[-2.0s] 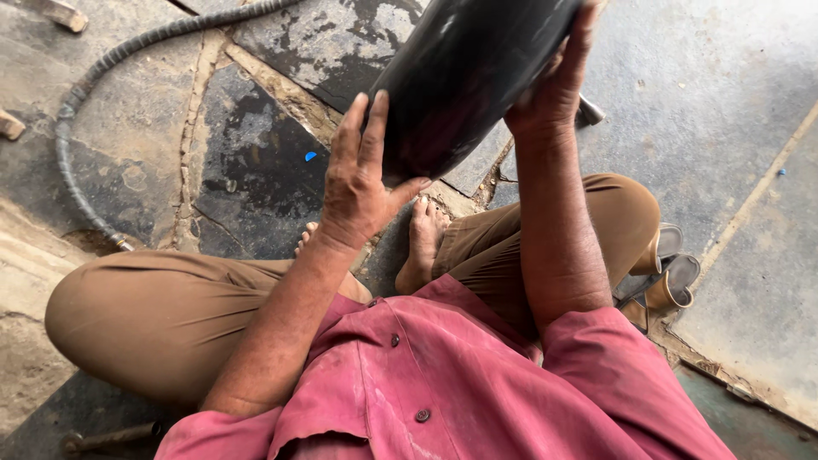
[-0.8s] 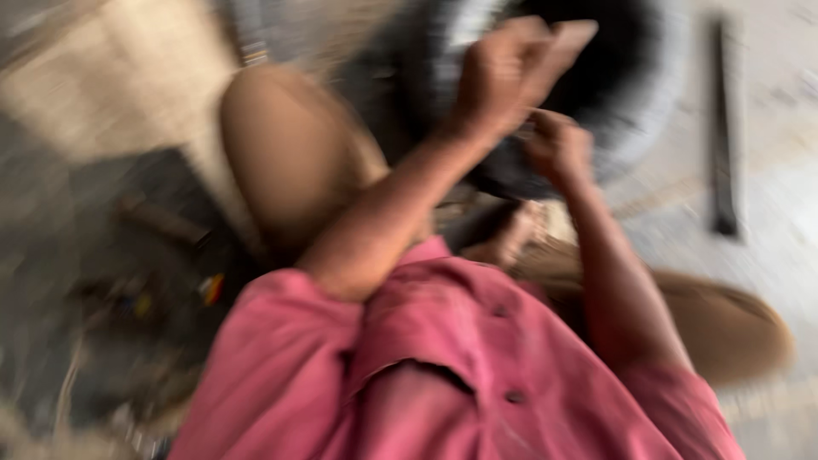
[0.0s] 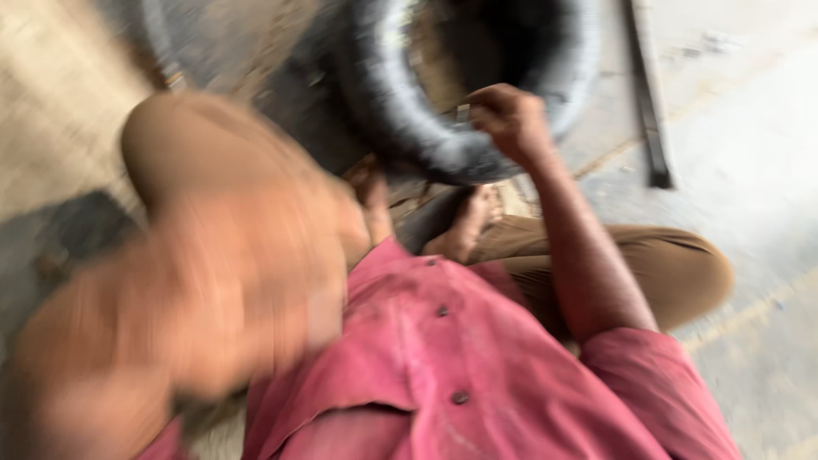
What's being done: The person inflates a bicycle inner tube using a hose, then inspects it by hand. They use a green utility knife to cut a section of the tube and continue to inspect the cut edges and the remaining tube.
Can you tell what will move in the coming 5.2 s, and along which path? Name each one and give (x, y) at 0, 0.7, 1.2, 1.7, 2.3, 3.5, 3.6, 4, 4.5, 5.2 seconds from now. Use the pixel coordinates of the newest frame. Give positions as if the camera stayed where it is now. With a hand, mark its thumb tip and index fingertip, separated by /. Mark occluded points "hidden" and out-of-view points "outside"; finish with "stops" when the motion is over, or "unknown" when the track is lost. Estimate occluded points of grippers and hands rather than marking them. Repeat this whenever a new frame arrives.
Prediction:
black rubber inner tube: (470, 51) (472, 27) (464, 41) (459, 65) stops
left hand: (305, 306)/(286, 309) (326, 340)/(304, 320) (332, 359)/(324, 347) (313, 395)/(289, 376) (469, 243)/(461, 238) (471, 241)/(459, 231) (473, 240)/(462, 232) (478, 222)/(468, 215) (479, 204)/(468, 194) (474, 192)/(462, 179)
right hand: (476, 109)/(473, 95) (471, 103)/(469, 90) (468, 107)/(466, 94) (469, 144)/(457, 120) (339, 387)/(352, 363) (392, 349)/(409, 324) (388, 367)/(393, 351) (408, 381)/(360, 363) (396, 378)/(372, 363) (446, 415)/(426, 381)

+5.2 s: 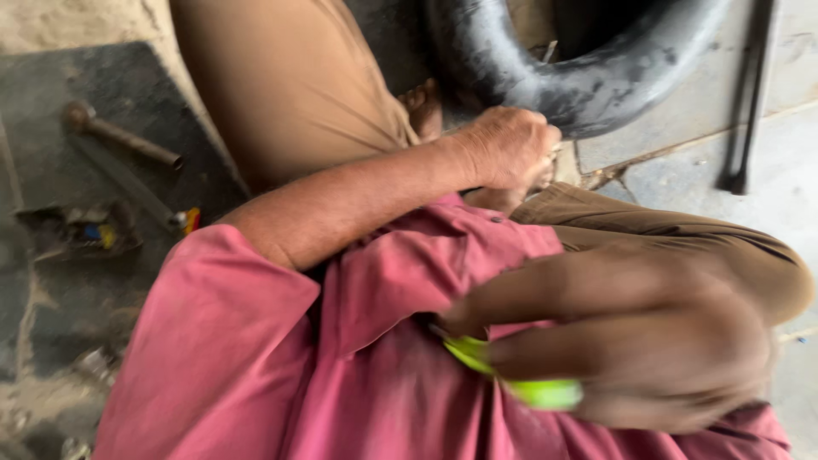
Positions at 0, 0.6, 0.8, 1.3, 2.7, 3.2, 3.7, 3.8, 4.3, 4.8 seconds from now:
black rubber inner tube: (571, 38) outside outside outside outside stops
small green-handled tool: (511, 373) (637, 21) (608, 18) (578, 40) (570, 20) stops
left hand: (545, 166)/(535, 149) (547, 91)/(538, 72) (541, 72)/(548, 52) (526, 73)/(524, 64) (542, 64)/(539, 62) (542, 64)/(539, 66) stops
right hand: (537, 383)/(512, 340) (644, 8)/outside (615, 10)/(619, 0) (587, 31)/(597, 20) (558, 26)/outside (554, 30)/outside (551, 29)/outside stops

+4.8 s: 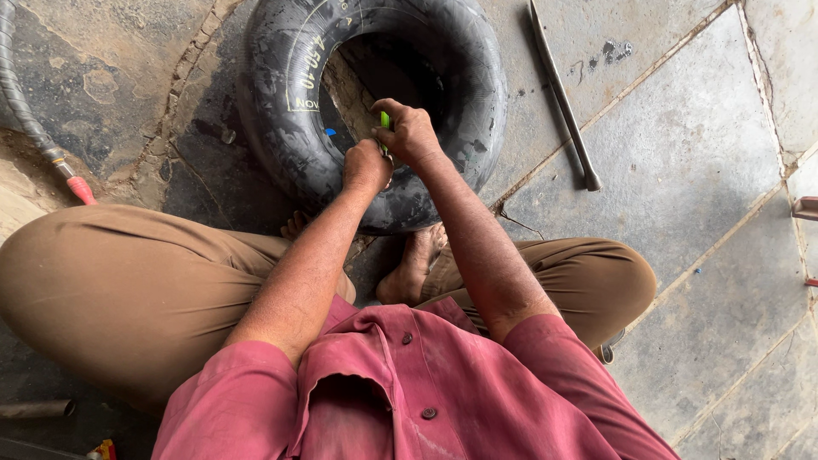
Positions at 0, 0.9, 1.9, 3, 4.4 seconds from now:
small green-handled tool: (385, 124) (385, 123) (386, 120) (390, 141) (390, 144)
right hand: (376, 131)/(374, 109) (377, 129)/(380, 102) (378, 126)/(384, 103) (388, 126)/(393, 113) (393, 132)/(388, 120)

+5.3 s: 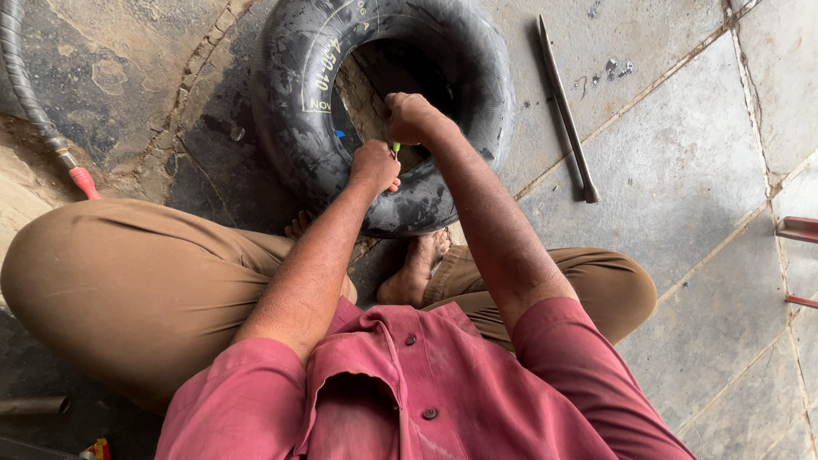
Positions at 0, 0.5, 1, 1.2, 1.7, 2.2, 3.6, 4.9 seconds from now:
black rubber inner tube: (382, 106) (381, 105) (380, 94) (380, 94) (380, 94) (380, 94) (378, 89) (433, 80)
small green-handled tool: (396, 144) (406, 119) (488, 119) (490, 147) (469, 165) (558, 135) (516, 179) (516, 179)
left hand: (393, 163)/(394, 161) (395, 154)/(394, 158) (437, 135)/(435, 138) (461, 151)/(462, 152) (440, 156)/(440, 170) (421, 149)/(421, 161) (310, 86)/(261, 77) (354, 72)/(282, 10)
right hand: (400, 131)/(391, 111) (403, 123)/(401, 104) (483, 121)/(486, 118) (484, 153)/(474, 128) (449, 177)/(450, 165) (540, 145)/(539, 149) (415, 129)/(414, 114) (542, 163)/(490, 87)

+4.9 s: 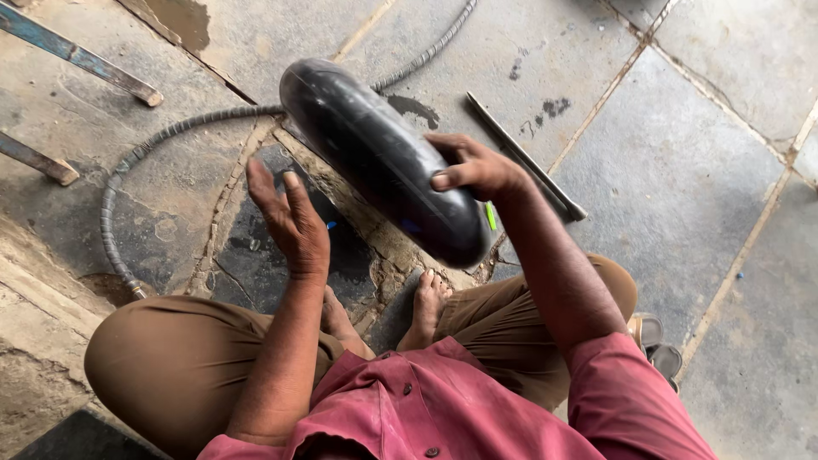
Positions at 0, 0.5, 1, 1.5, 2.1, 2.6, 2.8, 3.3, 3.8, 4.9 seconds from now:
black rubber inner tube: (383, 160) (389, 168) (390, 162) (365, 163) (308, 166) (341, 162) (344, 165) (343, 177) (349, 173) (348, 193)
left hand: (292, 176)/(250, 160) (392, 205)/(349, 155) (318, 174)/(325, 170) (286, 169)/(330, 151) (387, 193)/(397, 204) (344, 185)/(341, 166) (361, 192)/(363, 172) (392, 213)/(387, 191) (341, 176)/(321, 112) (378, 193)/(350, 180)
right hand: (437, 183)/(404, 148) (452, 167)/(429, 117) (422, 189)/(439, 101) (445, 187)/(439, 106) (447, 147)/(439, 110) (422, 183)/(412, 111) (438, 181)/(432, 114) (414, 181)/(408, 110) (409, 162)/(415, 104) (414, 190)/(414, 179)

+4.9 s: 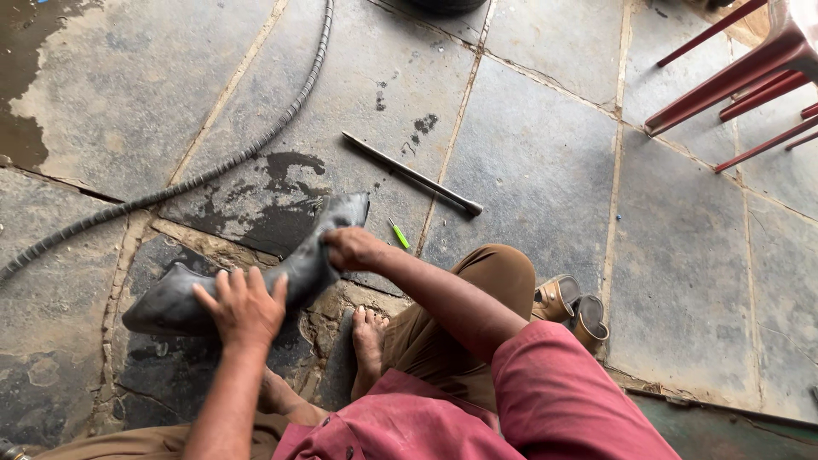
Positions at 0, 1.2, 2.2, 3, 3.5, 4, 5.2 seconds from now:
black rubber inner tube: (262, 284) (284, 313) (287, 320) stops
left hand: (282, 276)/(251, 274) (250, 306)/(236, 303) (249, 313)/(245, 324) (254, 313)/(249, 324) (270, 312)/(249, 321) (309, 348)/(263, 308) (302, 352)/(263, 316)
right hand: (321, 258)/(318, 247) (340, 290)/(324, 240) (338, 298)/(323, 248) (334, 296)/(322, 250) (333, 290)/(321, 251) (334, 277)/(319, 253) (332, 292)/(319, 256)

